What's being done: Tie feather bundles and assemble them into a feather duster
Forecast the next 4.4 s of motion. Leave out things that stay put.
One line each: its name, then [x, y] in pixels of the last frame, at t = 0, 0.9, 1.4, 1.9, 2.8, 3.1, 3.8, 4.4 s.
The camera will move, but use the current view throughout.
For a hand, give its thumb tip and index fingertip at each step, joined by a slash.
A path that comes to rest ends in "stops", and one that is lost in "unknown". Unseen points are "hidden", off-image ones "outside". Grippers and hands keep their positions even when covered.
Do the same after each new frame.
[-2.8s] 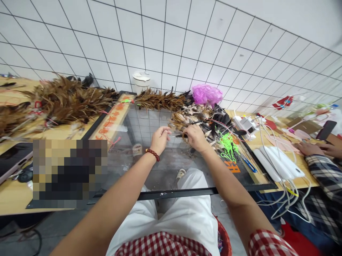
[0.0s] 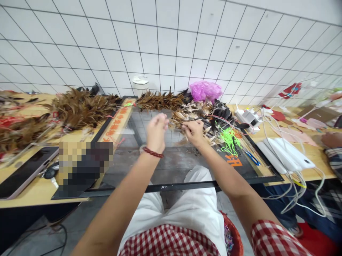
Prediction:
bunch of black feathers: hidden [169, 139] [170, 139] [170, 140] [168, 135] [170, 138] [168, 129] [170, 140]
right hand: [183, 127]/[181, 126] [206, 120]/[204, 119] [203, 121]/[200, 119] [197, 109]/[200, 110] [174, 134]/[176, 134] [195, 113]/[198, 114] [174, 124]/[171, 125] [173, 121]/[171, 122]

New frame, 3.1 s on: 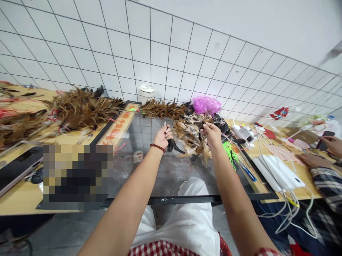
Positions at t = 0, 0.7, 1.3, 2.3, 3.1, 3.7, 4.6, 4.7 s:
bunch of black feathers: [173, 146] [172, 137] [173, 148] [171, 150] stops
left hand: [168, 124]/[169, 126] [167, 127]/[166, 126] [178, 128]/[177, 133] [175, 126]/[174, 130] [179, 131]/[179, 134] [180, 130]/[178, 135] [177, 128]/[177, 133] [176, 127]/[176, 133]
right hand: [200, 124]/[202, 125] [178, 132]/[175, 133] [177, 130]/[176, 130] [211, 133]/[212, 135] [178, 138]/[173, 138] [185, 133]/[181, 124] [212, 134]/[211, 132] [210, 128]/[210, 127]

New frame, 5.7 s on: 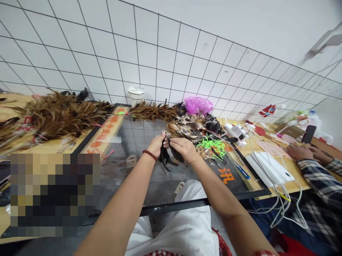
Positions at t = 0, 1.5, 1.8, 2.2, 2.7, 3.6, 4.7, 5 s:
bunch of black feathers: [165, 155] [164, 156] [165, 155] [163, 154] [164, 164] stops
left hand: [168, 131]/[168, 136] [168, 134]/[168, 138] [168, 134]/[170, 137] [165, 132]/[168, 133] [178, 141]/[176, 145] stops
right hand: [173, 146]/[169, 145] [192, 129]/[190, 129] [171, 155]/[163, 156] [168, 156]/[166, 155] [176, 146]/[175, 134] [177, 147]/[175, 134] [188, 137]/[186, 136] [199, 139]/[198, 140]

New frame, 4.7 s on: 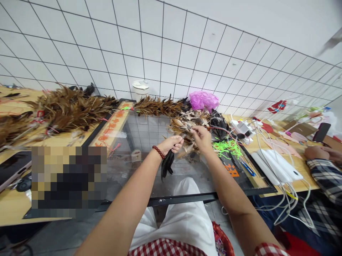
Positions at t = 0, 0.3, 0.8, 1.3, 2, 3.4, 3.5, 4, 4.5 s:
dark feather: hidden hidden [195, 132] [186, 125] [187, 127] [190, 154] [188, 149] [182, 154] [184, 156]
left hand: [184, 138]/[181, 143] [184, 137]/[181, 141] [183, 136]/[182, 140] [179, 134]/[178, 136] [183, 136]/[181, 138] [186, 137]/[186, 140] [186, 137]/[185, 141] [181, 131]/[179, 135] [183, 132]/[184, 136]
right hand: [193, 132]/[191, 132] [204, 135]/[203, 136] [202, 134]/[200, 134] [185, 144]/[180, 144] [182, 146]/[176, 145] [187, 135]/[186, 135] [187, 135]/[187, 133] [187, 137]/[180, 137] [180, 140]/[181, 147]

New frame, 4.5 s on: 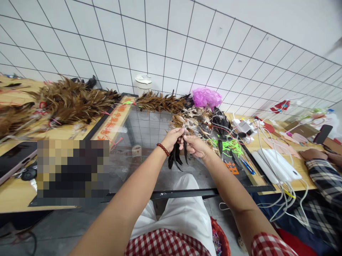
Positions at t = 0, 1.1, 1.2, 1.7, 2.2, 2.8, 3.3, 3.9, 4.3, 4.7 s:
bunch of black feathers: [175, 154] [174, 156] [174, 157] [175, 156] [178, 150] [177, 150] [180, 148] [179, 150] stops
left hand: [186, 128]/[187, 132] [183, 129]/[181, 133] [183, 129]/[181, 133] [184, 128]/[181, 133] [176, 125]/[178, 128] [177, 125]/[177, 129] stops
right hand: [182, 136]/[182, 143] [218, 142]/[222, 143] [219, 139]/[221, 140] [210, 125]/[208, 125] [181, 145]/[177, 147] [210, 129]/[209, 129] [187, 134]/[188, 135] [197, 132]/[198, 134] [206, 128]/[207, 130] [221, 115]/[221, 114]

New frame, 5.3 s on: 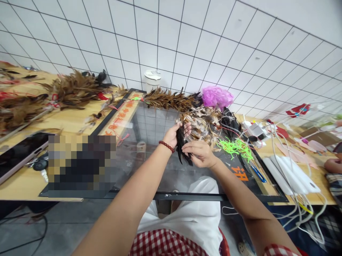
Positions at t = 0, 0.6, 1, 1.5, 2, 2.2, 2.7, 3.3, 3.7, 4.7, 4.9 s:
bunch of black feathers: [182, 144] [183, 148] [182, 148] [183, 149] [183, 151] [184, 153] [183, 152] [184, 152] [185, 149] [181, 159] [180, 162]
left hand: [181, 123]/[182, 125] [181, 122]/[183, 124] [179, 121]/[180, 124] [180, 122]/[181, 125] [182, 124]/[182, 127] [184, 125]/[184, 128] [183, 125]/[183, 128] [184, 125]/[184, 129] [183, 125]/[184, 127] [196, 133]/[194, 137] [198, 135]/[195, 140]
right hand: [190, 155]/[181, 154] [215, 128]/[211, 131] [214, 133]/[213, 133] [222, 133]/[222, 133] [224, 116]/[224, 116] [219, 119]/[221, 115] [198, 122]/[200, 124] [194, 136]/[191, 136] [190, 144]/[184, 143] [201, 137]/[199, 122] [198, 138]/[193, 126]

